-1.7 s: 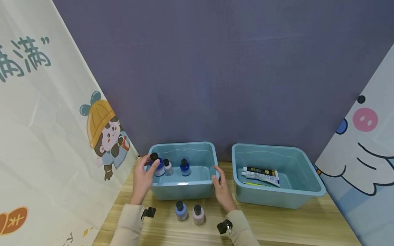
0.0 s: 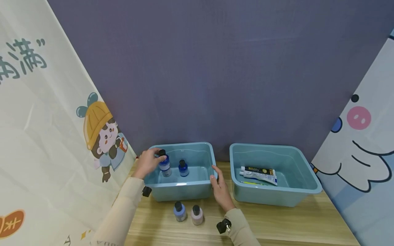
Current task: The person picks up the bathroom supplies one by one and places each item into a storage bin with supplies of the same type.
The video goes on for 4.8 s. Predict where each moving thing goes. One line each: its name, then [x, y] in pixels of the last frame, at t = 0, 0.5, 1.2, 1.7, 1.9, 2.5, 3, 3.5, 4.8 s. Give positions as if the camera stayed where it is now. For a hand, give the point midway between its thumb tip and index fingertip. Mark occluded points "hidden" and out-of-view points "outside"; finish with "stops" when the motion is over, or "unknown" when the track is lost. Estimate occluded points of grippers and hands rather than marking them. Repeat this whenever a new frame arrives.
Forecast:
dark blue bottle with black cap: [164, 161] [165, 161] [166, 162] [168, 163] [169, 163] [171, 164] [174, 172] stops
left hand: [164, 154] [166, 155] [166, 156] [169, 157] [170, 157] [171, 159] [170, 158] [169, 158] [164, 168]

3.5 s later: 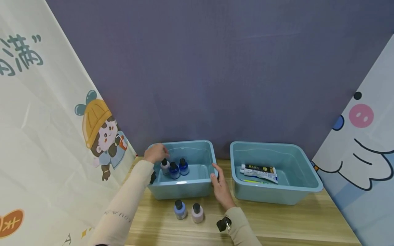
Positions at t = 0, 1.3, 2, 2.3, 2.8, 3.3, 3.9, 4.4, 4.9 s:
left hand: [169, 156] [164, 167] [160, 187] [165, 198] [177, 204] [180, 206] [182, 205] [181, 205] [179, 204]

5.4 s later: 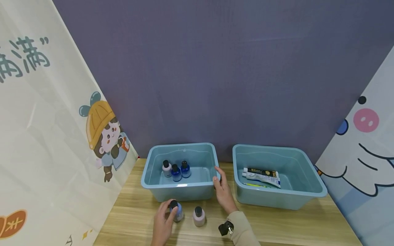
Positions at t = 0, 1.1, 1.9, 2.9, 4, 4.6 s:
light blue bottle with black cap: [177, 211] [173, 207] [171, 204] [169, 201] [167, 198] [165, 195]
left hand: [177, 205] [172, 201] [169, 197] [167, 195] [164, 191] [162, 189]

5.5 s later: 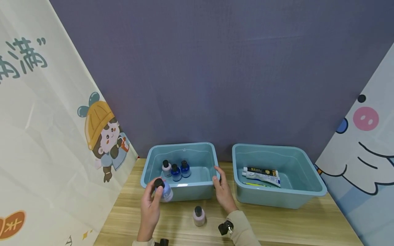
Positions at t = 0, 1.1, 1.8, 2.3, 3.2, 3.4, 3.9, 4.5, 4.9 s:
light blue bottle with black cap: [164, 190] [167, 179] [167, 173] [165, 169] stops
left hand: [161, 184] [165, 174] [166, 167] [165, 162] [167, 158] [166, 158] [168, 159] [166, 162] [166, 164]

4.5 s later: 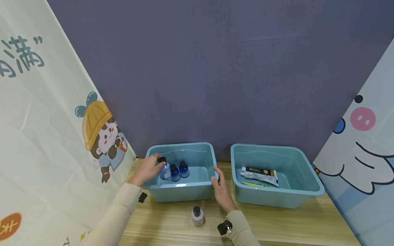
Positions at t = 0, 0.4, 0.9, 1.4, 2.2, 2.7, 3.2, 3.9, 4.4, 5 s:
light blue bottle with black cap: [164, 168] [165, 168] [163, 169] [162, 170] [162, 172] [163, 173] [164, 175] stops
left hand: [164, 162] [164, 164] [161, 166] [160, 166] [161, 167] [160, 168] [160, 166] [164, 162] [169, 162] [168, 180]

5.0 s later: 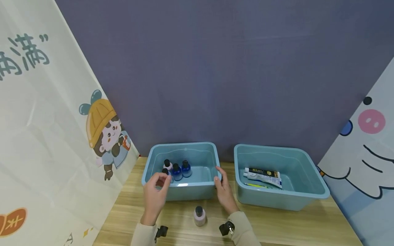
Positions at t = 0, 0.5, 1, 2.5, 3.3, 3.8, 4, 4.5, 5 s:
pale pink bottle with black cap: [199, 216] [199, 216] [199, 216] [200, 216] [200, 216] [199, 216] [199, 216] [198, 212] [196, 207]
left hand: [171, 179] [179, 195] [187, 204] [203, 211] [203, 213] [203, 212] [202, 212] [201, 208] [199, 202]

